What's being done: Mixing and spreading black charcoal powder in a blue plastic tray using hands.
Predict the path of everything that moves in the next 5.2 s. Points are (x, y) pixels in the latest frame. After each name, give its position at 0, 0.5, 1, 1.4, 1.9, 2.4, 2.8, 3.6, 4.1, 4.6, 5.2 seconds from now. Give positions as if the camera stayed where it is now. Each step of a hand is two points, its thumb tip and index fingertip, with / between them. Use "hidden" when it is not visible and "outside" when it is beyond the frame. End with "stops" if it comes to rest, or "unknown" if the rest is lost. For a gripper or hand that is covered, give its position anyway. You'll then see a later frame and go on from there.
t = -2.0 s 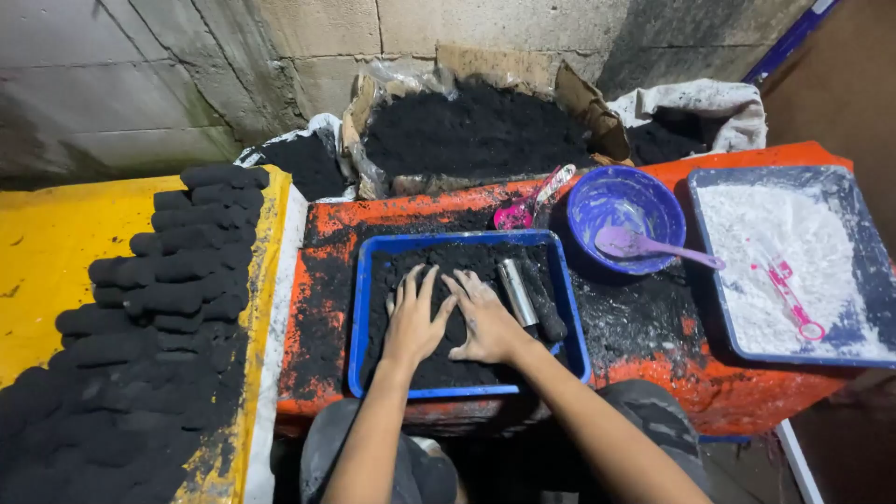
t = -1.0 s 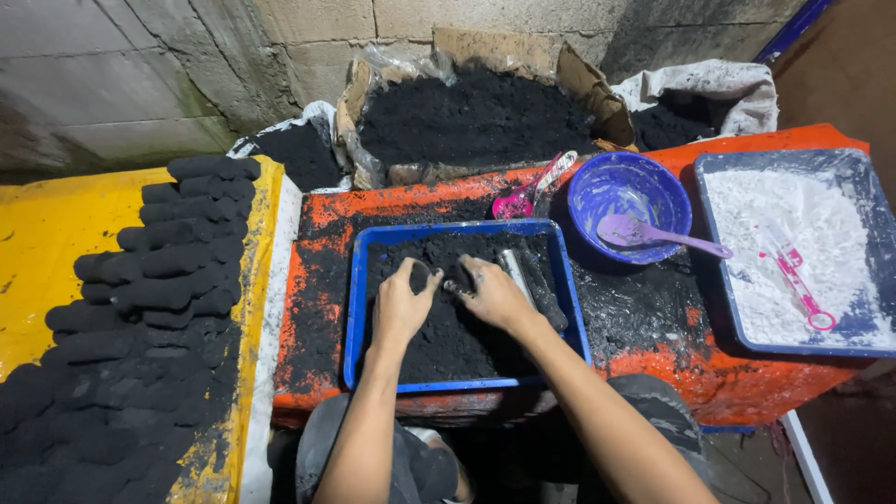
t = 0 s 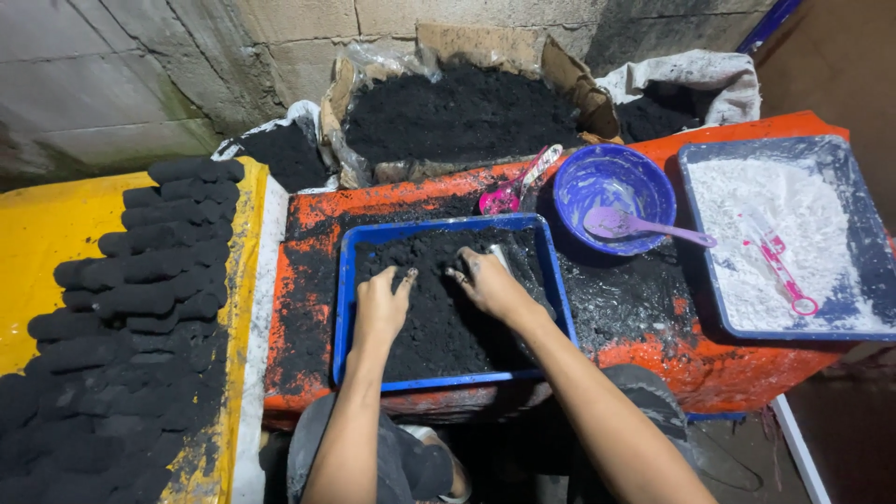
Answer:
left hand: (408, 277)/(396, 272) (406, 283)/(402, 270) (408, 278)/(400, 262) (432, 263)/(430, 243) (407, 266)/(406, 253) (406, 245)/(401, 281) (402, 263)/(389, 262) (395, 266)/(401, 268) (421, 279)/(404, 262) (403, 271)/(405, 267) (396, 284)/(396, 279)
right hand: (456, 276)/(457, 259) (455, 271)/(455, 255) (466, 274)/(459, 254) (463, 273)/(463, 253) (463, 275)/(465, 260) (444, 273)/(441, 249) (445, 275)/(439, 262) (456, 280)/(458, 259) (439, 321)/(435, 263) (447, 300)/(441, 271) (442, 284)/(437, 259)

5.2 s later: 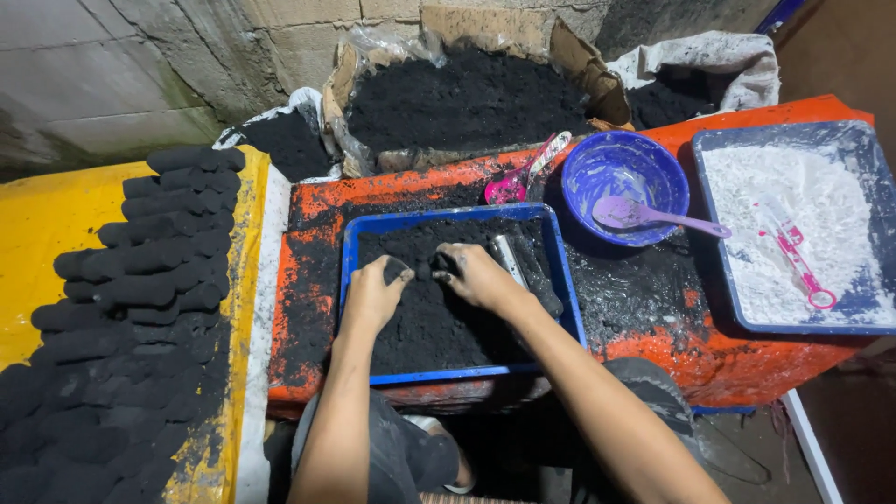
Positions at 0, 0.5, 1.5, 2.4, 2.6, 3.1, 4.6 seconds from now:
left hand: (399, 275)/(399, 270) (410, 267)/(392, 251) (391, 269)/(395, 281) (391, 291)/(404, 248) (394, 277)/(407, 268) (396, 277)/(399, 264) (393, 264)/(394, 246)
right hand: (445, 275)/(440, 250) (437, 275)/(433, 245) (455, 264)/(459, 270) (447, 299)/(434, 255) (447, 294)/(437, 270) (461, 268)/(449, 243) (434, 269)/(432, 244)

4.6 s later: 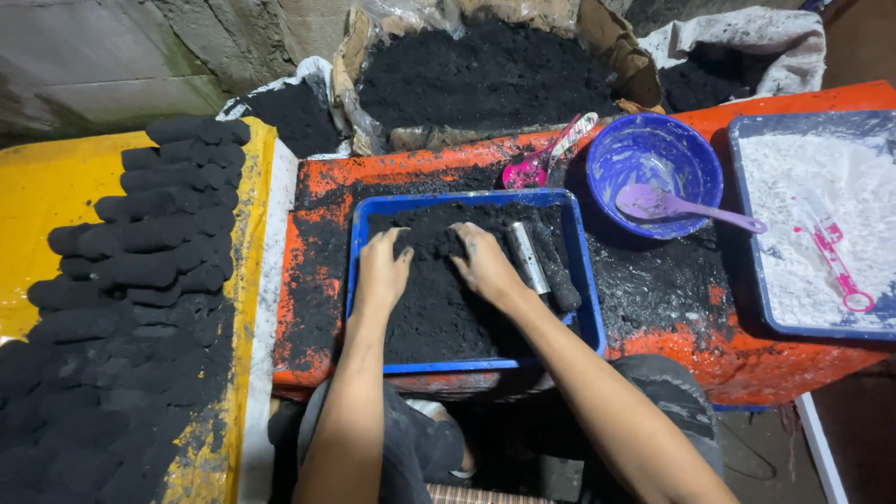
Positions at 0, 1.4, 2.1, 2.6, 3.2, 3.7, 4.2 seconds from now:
left hand: (406, 249)/(407, 230) (409, 250)/(392, 244) (466, 348)/(465, 307) (467, 352)/(462, 304) (455, 289)/(442, 283) (428, 265)/(429, 258) (491, 353)/(485, 312)
right hand: (450, 256)/(448, 230) (436, 244)/(433, 236) (512, 347)/(492, 312) (482, 342)/(477, 327) (485, 266)/(487, 260) (472, 270)/(466, 251) (470, 256)/(471, 244)

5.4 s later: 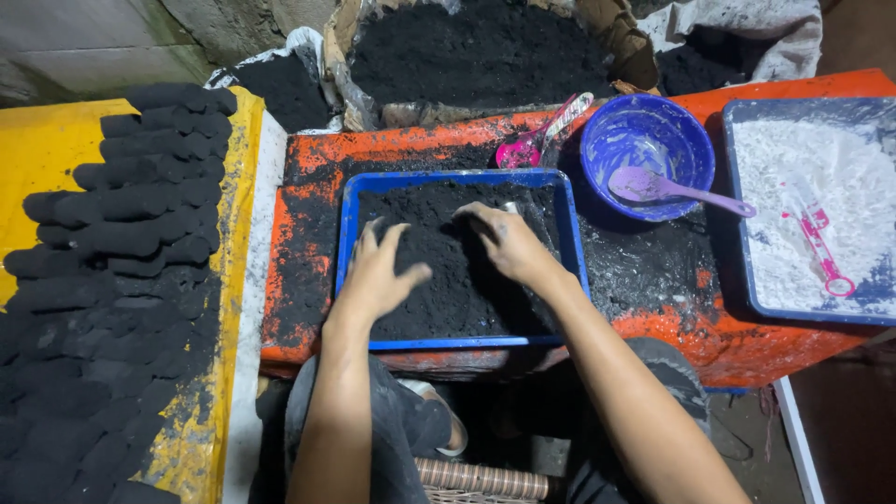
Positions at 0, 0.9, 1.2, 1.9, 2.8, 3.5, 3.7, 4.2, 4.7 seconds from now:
left hand: (426, 274)/(405, 230) (401, 255)/(399, 236) (394, 252)/(392, 244) (407, 318)/(404, 264) (382, 301)/(379, 274) (404, 246)/(384, 251) (416, 297)/(375, 262) (430, 271)/(394, 236) (449, 254)/(413, 224)
right hand: (469, 230)/(451, 214) (465, 250)/(466, 246) (464, 245)/(454, 213) (476, 240)/(466, 229) (458, 257)/(449, 225) (451, 236)/(451, 229) (453, 243)/(453, 222) (454, 242)/(452, 215) (453, 241)/(452, 207)

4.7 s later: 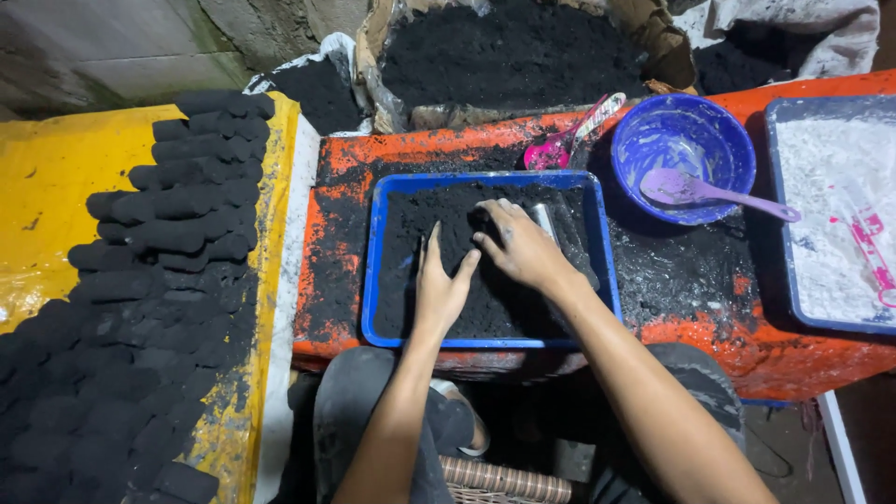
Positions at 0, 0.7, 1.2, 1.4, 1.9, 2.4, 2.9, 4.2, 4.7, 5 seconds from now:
left hand: (476, 252)/(440, 222) (477, 301)/(437, 264) (446, 283)/(436, 249) (447, 275)/(437, 247) (446, 253)/(431, 246) (459, 268)/(461, 254) (448, 248)/(446, 240) (455, 262)/(452, 235) (445, 235)/(437, 228) (443, 223)/(445, 257)
right hand: (480, 239)/(479, 205) (482, 278)/(459, 229) (493, 250)/(486, 237) (486, 238)/(482, 241) (497, 245)/(489, 220) (492, 239)/(486, 210) (504, 229)/(500, 204) (488, 241)/(482, 218) (494, 225)/(490, 213) (484, 217)/(493, 230)

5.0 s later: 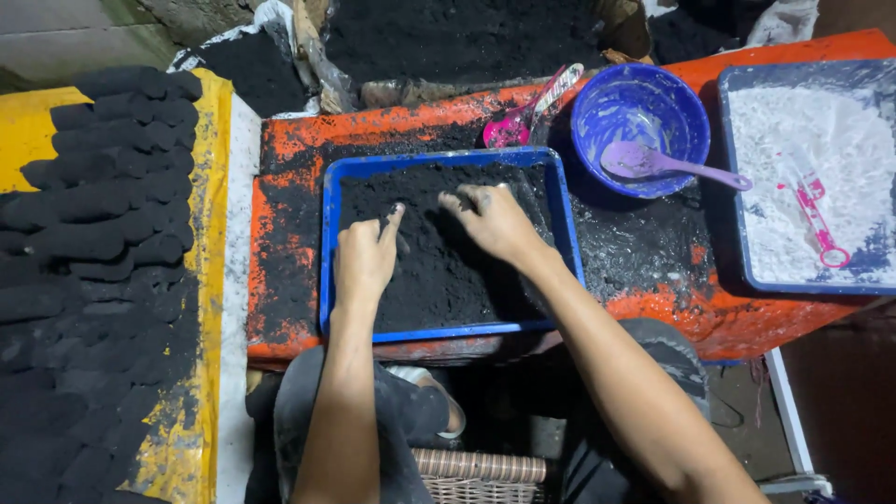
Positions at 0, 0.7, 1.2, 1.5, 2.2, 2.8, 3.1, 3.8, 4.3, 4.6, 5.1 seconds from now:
left hand: (396, 210)/(401, 246) (399, 218)/(392, 188) (409, 206)/(405, 191) (404, 198)/(395, 196) (409, 211)/(408, 183) (409, 207)/(409, 205) (407, 232)/(400, 214) (415, 233)/(401, 198) (399, 226)/(382, 211) (375, 209)/(375, 233) (390, 278)/(367, 243)
right hand: (440, 201)/(452, 215) (469, 239)/(471, 214) (475, 244)/(478, 219) (484, 228)/(488, 201) (444, 261)/(431, 204) (451, 236)/(443, 195) (456, 227)/(453, 203) (441, 262)/(431, 203) (442, 233)/(437, 182) (451, 223)/(449, 216) (444, 220)/(439, 206)

